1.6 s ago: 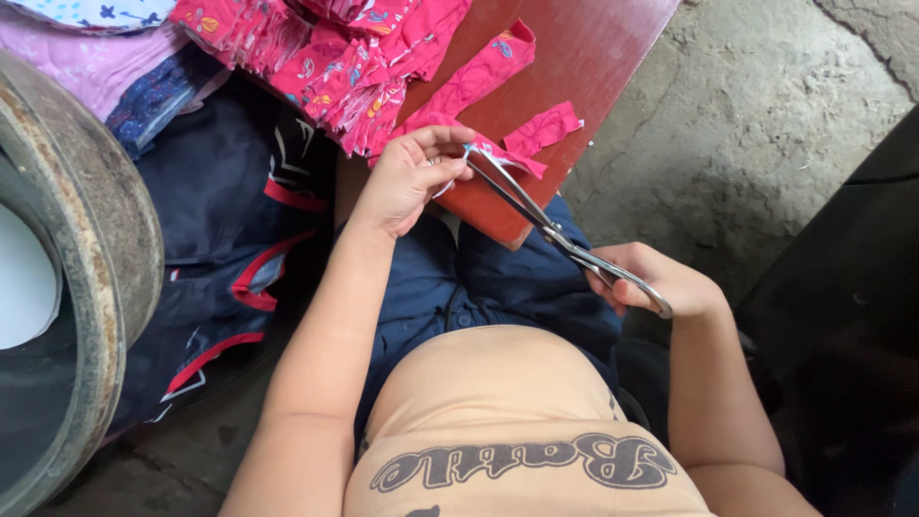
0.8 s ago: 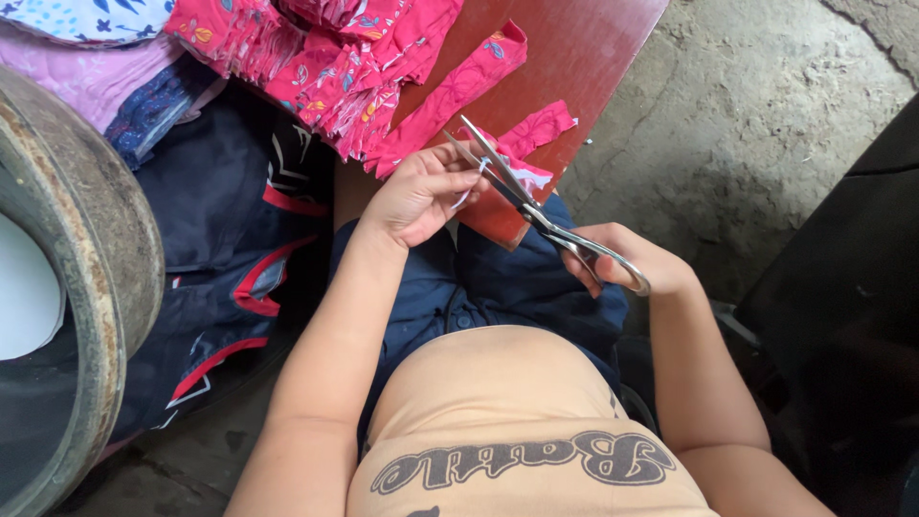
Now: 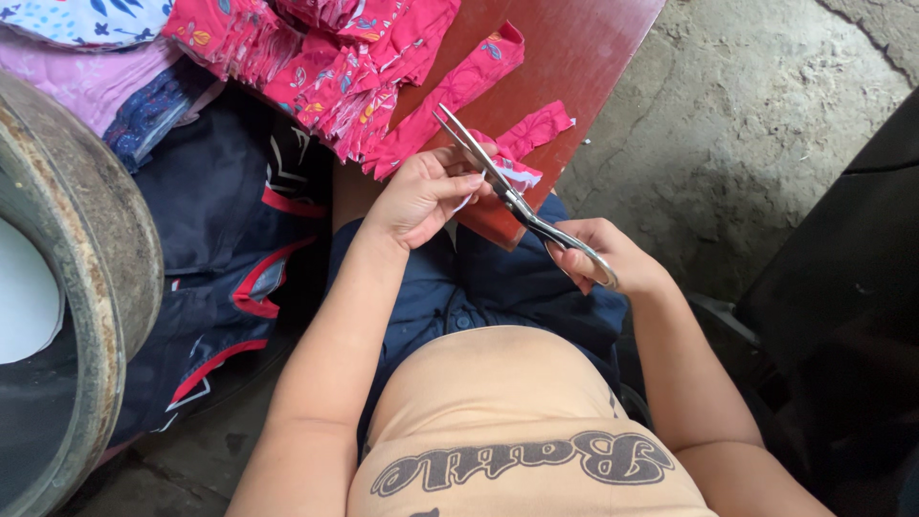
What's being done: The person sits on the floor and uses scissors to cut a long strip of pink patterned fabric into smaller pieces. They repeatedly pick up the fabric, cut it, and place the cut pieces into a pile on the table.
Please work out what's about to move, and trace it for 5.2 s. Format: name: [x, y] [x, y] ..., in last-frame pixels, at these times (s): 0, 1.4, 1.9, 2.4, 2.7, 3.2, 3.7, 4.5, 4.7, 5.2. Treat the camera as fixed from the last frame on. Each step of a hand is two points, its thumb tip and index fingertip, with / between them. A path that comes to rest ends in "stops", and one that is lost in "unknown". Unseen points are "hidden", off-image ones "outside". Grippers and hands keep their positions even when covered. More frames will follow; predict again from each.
metal scissors: [511, 198] outside outside outside outside outside [591, 8] [562, 216] [562, 240] [525, 224]
short pink fabric strip with white edge: [511, 172] [510, 166] [497, 151] [514, 143] [519, 110] [515, 138] [512, 137] [488, 133] [490, 129] [482, 145]
left hand: [477, 182]/[489, 152] [487, 104]/[509, 98] [490, 132]/[485, 131] [482, 149]/[469, 142] [476, 135]/[476, 128] [485, 159]/[465, 146] [480, 152]/[476, 149] [471, 157]/[473, 131] [467, 157]/[469, 130] [467, 167]/[447, 132]
right hand: [571, 261]/[565, 267] [563, 69]/[589, 37] [514, 150]/[512, 136] [552, 130]/[553, 121] [560, 95]/[562, 88] [566, 77]/[594, 46] [582, 71]/[609, 34] [644, 284]/[594, 289] [644, 298]/[598, 308] [588, 284]/[557, 289]

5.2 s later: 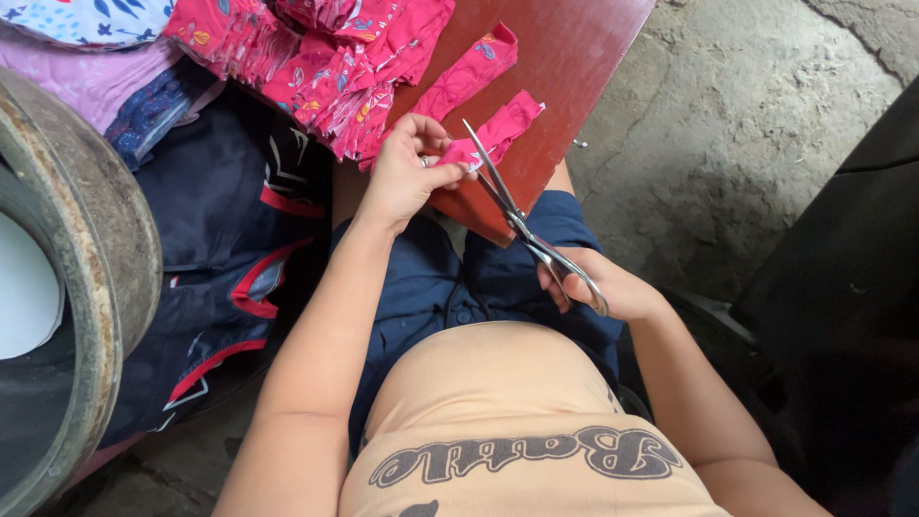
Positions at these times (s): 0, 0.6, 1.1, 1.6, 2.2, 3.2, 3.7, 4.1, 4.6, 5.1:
metal scissors: [517, 224] [500, 205] [503, 207] [504, 208] [506, 210] [576, 25] [576, 16] stops
short pink fabric strip with white edge: [477, 146] [470, 147] [468, 149] [465, 149] [465, 152] [495, 103] [465, 115] [462, 122] [498, 138] [488, 143]
short pink fabric strip: [513, 119] [513, 119] [513, 119] [513, 119] [513, 119] [513, 119] [498, 136] [498, 139] [515, 136] [515, 136]
left hand: [462, 169]/[443, 134] [457, 159]/[457, 147] [457, 153]/[447, 162] [454, 151]/[446, 156] [456, 154]/[453, 156] [486, 129]/[479, 102] [462, 128]/[454, 102] [453, 142]/[461, 127] [472, 139]/[490, 128] [472, 90]/[475, 89]
right hand: [579, 283]/[551, 289] [558, 264]/[532, 271] [569, 263]/[538, 276] [567, 267]/[543, 279] [542, 274]/[551, 280] [564, 90]/[583, 68] [516, 119]/[525, 111] [507, 139]/[516, 131] [522, 94]/[527, 80] [485, 92]/[494, 75]

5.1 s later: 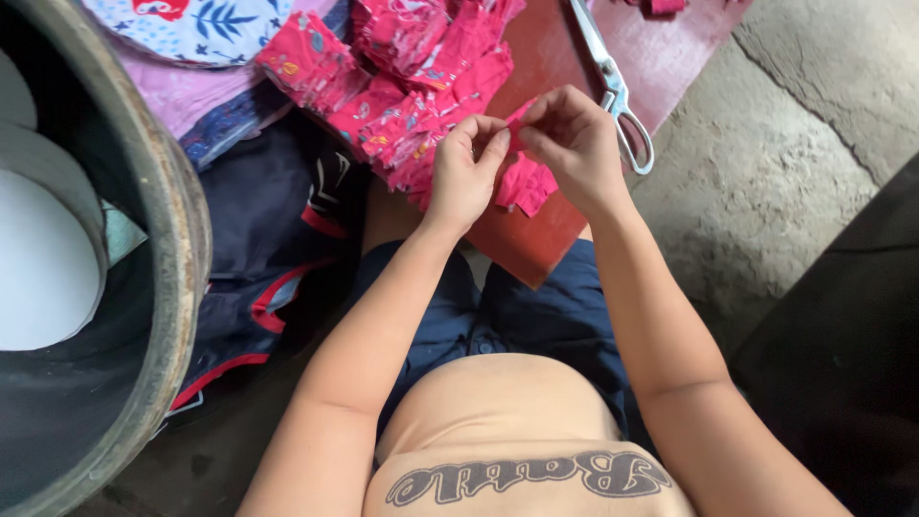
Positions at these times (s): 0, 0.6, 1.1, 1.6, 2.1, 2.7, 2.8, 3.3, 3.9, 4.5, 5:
short pink fabric strip with white edge: [515, 181] [515, 181] [515, 181] [515, 181] [515, 181] [536, 180] [546, 175] [546, 168] [534, 170] [454, 99] [412, 4]
short pink fabric strip: [538, 188] [538, 188] [538, 188] [538, 188] [538, 188] [550, 184] [557, 173] [555, 169] [540, 171] [456, 101] [415, 7]
left hand: [508, 131]/[510, 130] [495, 126]/[495, 128] [507, 118]/[501, 98] [506, 125]/[502, 101] [505, 124]/[504, 99] [521, 174]/[514, 137] [526, 169]/[522, 133] [513, 177]/[522, 154] [539, 189]/[523, 128] [432, 114]/[420, 105] [396, 24]/outside
right hand: [523, 134]/[534, 120] [536, 76]/[538, 67] [529, 22]/[532, 3] [515, 32]/[519, 17] outside [548, 160]/[556, 156] [568, 152]/[576, 148] [576, 159]/[576, 148] [554, 169]/[562, 160] [479, 80]/[489, 63] outside

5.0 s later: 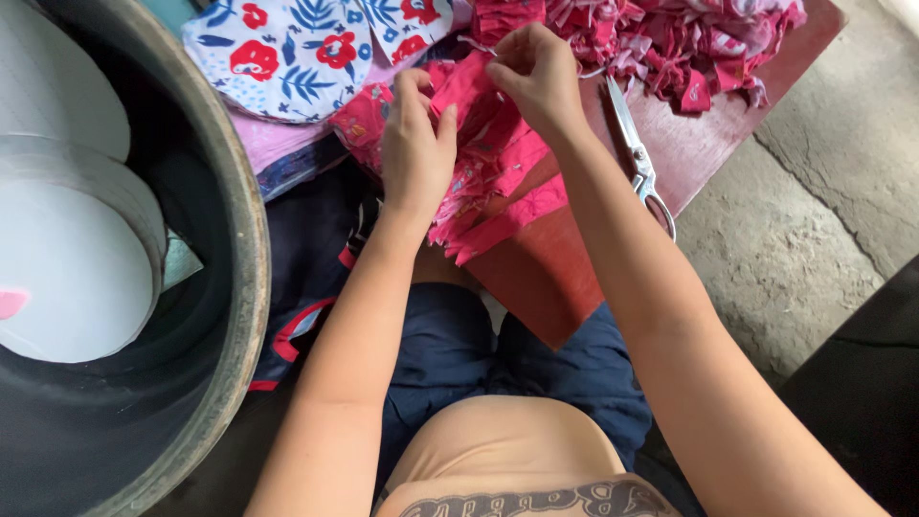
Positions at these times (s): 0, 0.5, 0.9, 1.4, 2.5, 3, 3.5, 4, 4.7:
long pink patterned fabric strip: [510, 220] [541, 182] [539, 184] [515, 199] [526, 199] [533, 201] [534, 202] [536, 199] [528, 197]
left hand: [453, 100]/[425, 72] [536, 211]/[538, 180] [540, 196]/[551, 172] [553, 221]/[552, 175] [475, 250]/[458, 232] [472, 266]/[469, 247] [463, 265]/[479, 245] [475, 262]/[480, 243] [483, 252]/[476, 258]
right hand: [492, 64]/[504, 52] [607, 184]/[608, 180] [592, 169]/[595, 154] [583, 168]/[585, 148] [538, 223]/[531, 206] [490, 268]/[495, 240] [477, 271]/[489, 239] [485, 259]/[495, 241] [516, 237]/[522, 235]

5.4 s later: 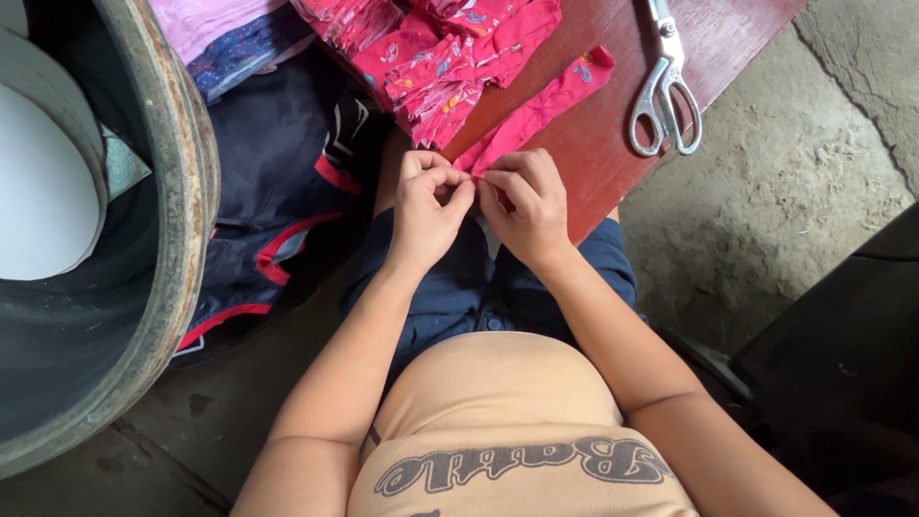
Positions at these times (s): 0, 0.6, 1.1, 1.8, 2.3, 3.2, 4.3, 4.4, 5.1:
metal scissors: [669, 42] [669, 42] [669, 42] [667, 62] [665, 111] [560, 206] [549, 225] [543, 217] [546, 185]
long pink patterned fabric strip: [528, 116] [535, 115] [530, 116] [534, 116] [552, 105] [547, 102] [548, 99] [551, 98] [557, 97]
left hand: [472, 184]/[468, 182] [469, 169]/[465, 172] [452, 170]/[446, 175] [464, 169]/[456, 164] [478, 142]/[468, 136] [486, 158]/[464, 145] [474, 137]/[466, 146] [477, 137]/[470, 147] [486, 138]/[486, 151]
right hand: [483, 181]/[488, 176] [507, 185]/[513, 173] [521, 152]/[519, 142] [653, 134]/[672, 101] [630, 159]/[651, 177] [570, 249]/[575, 276] [589, 264]/[558, 292] [579, 248]/[553, 280] [588, 229]/[554, 259]

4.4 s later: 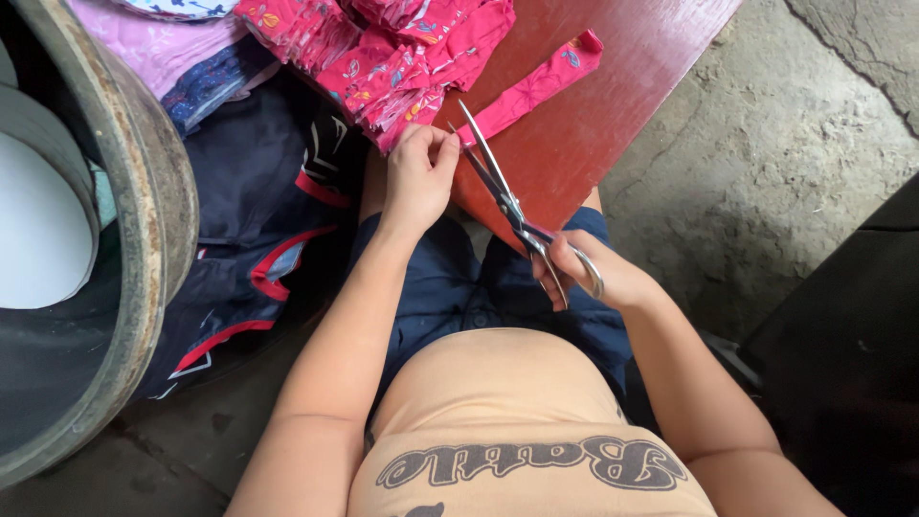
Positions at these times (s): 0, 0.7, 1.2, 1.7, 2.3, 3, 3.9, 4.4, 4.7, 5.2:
metal scissors: [511, 211] [505, 180] [501, 181] [502, 184] [499, 176] [572, 108] [509, 213] [524, 244] [519, 240] [520, 232]
long pink patterned fabric strip: [527, 92] [532, 90] [530, 92] [532, 89] [531, 90] [515, 118] [510, 106] stops
left hand: [456, 137]/[451, 147] [464, 137]/[466, 150] [461, 136]/[462, 147] [460, 137]/[461, 147] [461, 140]/[462, 152] [527, 27]/[510, 54] [446, 157]/[429, 149] [441, 155]/[428, 152] [443, 154]/[431, 147] [445, 161]/[435, 148]
right hand: [561, 239]/[542, 274] [564, 220]/[540, 253] [544, 228]/[546, 257] [529, 236]/[538, 254] [530, 229]/[536, 249] [598, 171]/[558, 198] [545, 264]/[542, 278] [569, 296]/[563, 307] [563, 286]/[557, 302] [573, 271]/[558, 295]

